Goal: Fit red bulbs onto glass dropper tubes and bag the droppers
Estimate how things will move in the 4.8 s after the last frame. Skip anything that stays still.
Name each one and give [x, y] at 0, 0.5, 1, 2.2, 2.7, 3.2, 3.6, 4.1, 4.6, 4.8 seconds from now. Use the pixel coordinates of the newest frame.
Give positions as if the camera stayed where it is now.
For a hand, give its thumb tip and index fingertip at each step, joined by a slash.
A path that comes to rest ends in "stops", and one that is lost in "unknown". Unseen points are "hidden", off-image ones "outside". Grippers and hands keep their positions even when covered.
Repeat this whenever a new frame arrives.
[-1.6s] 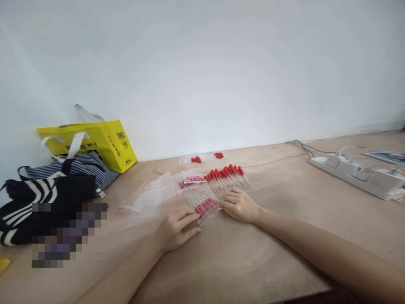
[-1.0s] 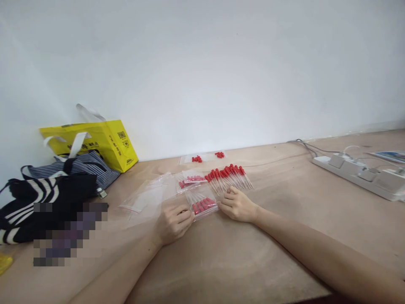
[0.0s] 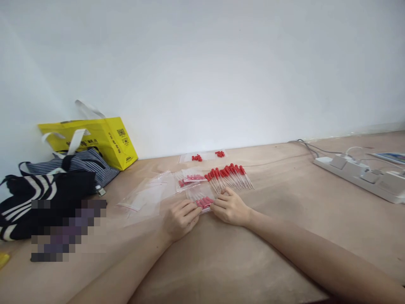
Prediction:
clear zip bag of droppers: [201, 199] [200, 196] [200, 200] [183, 176] [179, 177] stops
clear zip bag: hidden hidden hidden hidden hidden [157, 198] [200, 231] [208, 220] [207, 221] [205, 214]
left hand: [198, 212]/[201, 212] [203, 212]/[205, 215] [195, 215]/[184, 223] [176, 172]/[174, 172] unknown
right hand: [213, 206]/[217, 211] [209, 209]/[214, 214] [212, 206]/[219, 209] [213, 221]/[213, 221] [213, 220]/[212, 221] [217, 215]/[213, 208] [223, 206]/[220, 205] [216, 216]/[217, 211] [224, 251]/[212, 226] [226, 252]/[209, 229]

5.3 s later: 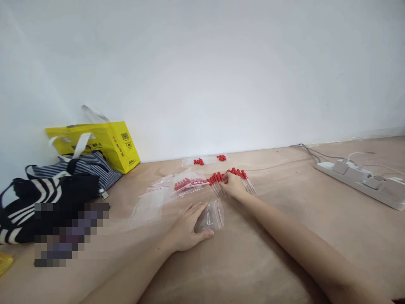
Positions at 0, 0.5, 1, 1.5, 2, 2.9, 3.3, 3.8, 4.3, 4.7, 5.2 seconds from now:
clear zip bag: [209, 218] [210, 218] [214, 218] [214, 223] [213, 220] [219, 219] stops
glass dropper with red bulb: hidden hidden [238, 194] [222, 219] [217, 221] [219, 221] [219, 221] [219, 221] [219, 221] hidden hidden
glass dropper with red bulb: hidden hidden hidden hidden hidden hidden hidden [243, 194] [221, 216] [217, 220] [216, 217]
left hand: [212, 234]/[208, 204] [212, 234]/[208, 205] [218, 232]/[213, 205] [209, 236]/[210, 213] [214, 230]/[213, 211] stops
right hand: [222, 183]/[223, 180] [218, 179]/[220, 176] [238, 190]/[241, 183] [225, 214]/[229, 213] [226, 217]/[225, 215] [220, 173]/[222, 173] [221, 168]/[223, 170] [250, 181]/[250, 185] [229, 209]/[230, 214] [228, 216]/[225, 219] [231, 192]/[230, 192]

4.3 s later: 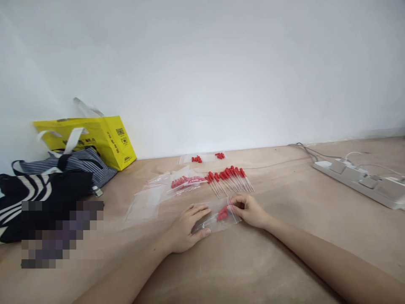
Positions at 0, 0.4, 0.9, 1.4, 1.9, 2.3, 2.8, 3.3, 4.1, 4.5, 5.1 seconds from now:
glass dropper with red bulb: hidden hidden hidden hidden [239, 192] [243, 195] [227, 204] [214, 212] [210, 211] stops
glass dropper with red bulb: hidden hidden hidden hidden hidden hidden hidden hidden hidden [229, 172] [225, 202]
right hand: [227, 208]/[229, 212] [227, 215]/[224, 218] [229, 190]/[229, 190] [226, 186]/[225, 181] [234, 197]/[237, 185] [237, 192]/[246, 187] [228, 202]/[235, 200] [222, 203]/[223, 206] [214, 179]/[216, 177] [226, 177]/[230, 161] [232, 193]/[236, 192]

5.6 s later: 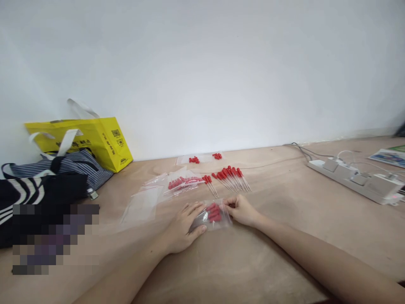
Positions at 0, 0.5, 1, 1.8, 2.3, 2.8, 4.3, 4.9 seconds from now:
glass dropper with red bulb: hidden hidden hidden [230, 200] [215, 207] [211, 211] hidden hidden
right hand: [219, 208]/[223, 215] [221, 186]/[219, 186] unknown

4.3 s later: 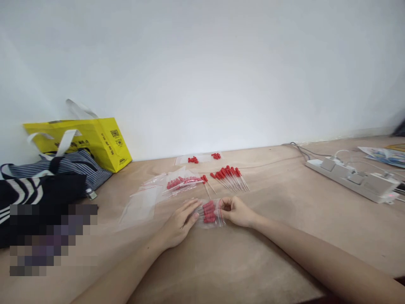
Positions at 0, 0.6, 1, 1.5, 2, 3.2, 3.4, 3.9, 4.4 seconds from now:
clear zip bag: [208, 214] [207, 211] [202, 209] [202, 204] [202, 203] [202, 202] [202, 202] [198, 212] [175, 172]
left hand: [198, 215]/[203, 203] [200, 220]/[208, 206] [188, 210]/[199, 204] [198, 228]/[203, 209] [187, 220]/[194, 219] [200, 216]/[203, 217] [181, 218]/[186, 217] [198, 216]/[195, 208] [177, 175]/[174, 170]
right hand: [213, 214]/[216, 216] [218, 211]/[217, 209] [227, 210]/[218, 204] [220, 224]/[214, 218] [219, 214]/[218, 215] [216, 213]/[218, 216] [218, 211]/[221, 215] [214, 226]/[211, 226] [215, 221]/[210, 219]

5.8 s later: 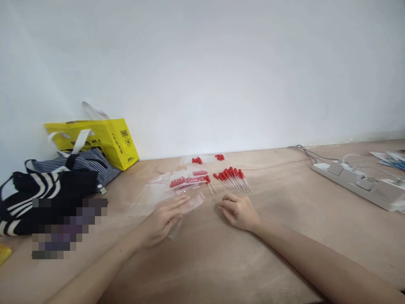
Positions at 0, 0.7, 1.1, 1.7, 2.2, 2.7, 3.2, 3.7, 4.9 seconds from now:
clear zip bag: [166, 207] [208, 222] [206, 219] [207, 215] [208, 215] stops
glass dropper with red bulb: hidden hidden hidden hidden hidden [232, 186] [234, 194] [229, 197] [209, 217]
right hand: [223, 209]/[219, 209] [223, 221]/[220, 223] [225, 254]/[208, 230] [211, 185]/[213, 180] [221, 188]/[221, 184] [232, 197]/[230, 176] [230, 191]/[237, 181] [228, 194]/[234, 190] [220, 212]/[219, 219]

